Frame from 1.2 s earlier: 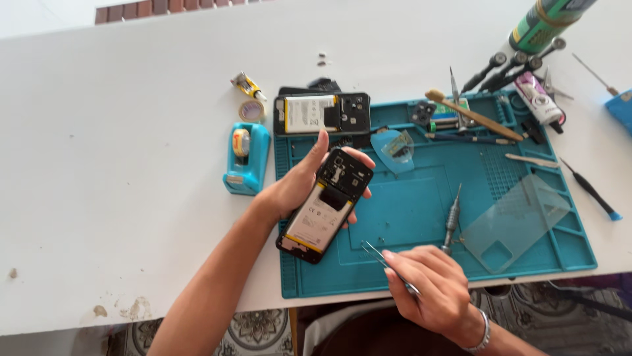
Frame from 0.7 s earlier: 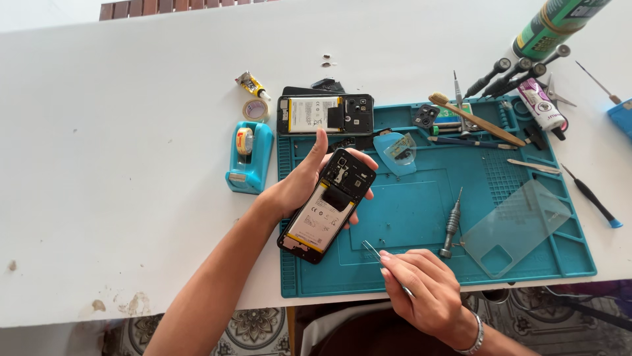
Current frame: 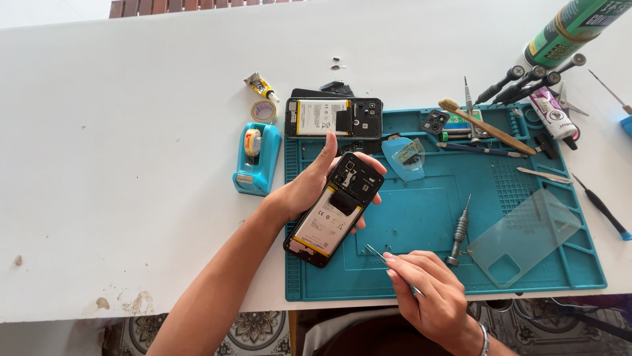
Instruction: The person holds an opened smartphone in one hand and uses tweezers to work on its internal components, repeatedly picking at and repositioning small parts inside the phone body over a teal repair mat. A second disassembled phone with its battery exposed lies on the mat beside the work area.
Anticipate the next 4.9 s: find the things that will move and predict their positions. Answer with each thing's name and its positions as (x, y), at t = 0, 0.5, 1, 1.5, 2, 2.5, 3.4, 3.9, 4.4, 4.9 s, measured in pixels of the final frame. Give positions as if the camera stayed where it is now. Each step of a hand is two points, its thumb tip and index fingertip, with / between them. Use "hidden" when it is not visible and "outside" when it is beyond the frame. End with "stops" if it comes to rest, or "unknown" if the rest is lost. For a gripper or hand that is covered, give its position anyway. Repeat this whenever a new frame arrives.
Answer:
metal tweezers: (394, 269) (391, 273) (393, 265) (394, 255) (392, 252) (394, 245) (392, 237) (429, 218) (428, 213) (425, 220)
left hand: (328, 136)/(382, 171) (330, 136)/(382, 172) (329, 135)/(380, 172) (331, 135)/(382, 172) (329, 135)/(382, 171) (328, 136)/(381, 171) (317, 128)/(375, 164) (314, 121)/(378, 167) (328, 131)/(381, 159) (337, 132)/(386, 161)
right hand: (390, 266)/(393, 257) (384, 274)/(387, 263) (385, 275)/(384, 261) (391, 262)/(384, 252) (385, 259)/(381, 247) (390, 251)/(384, 242) (389, 241)/(385, 234) (428, 217)/(423, 212) (425, 212)/(422, 206) (422, 223)/(416, 213)

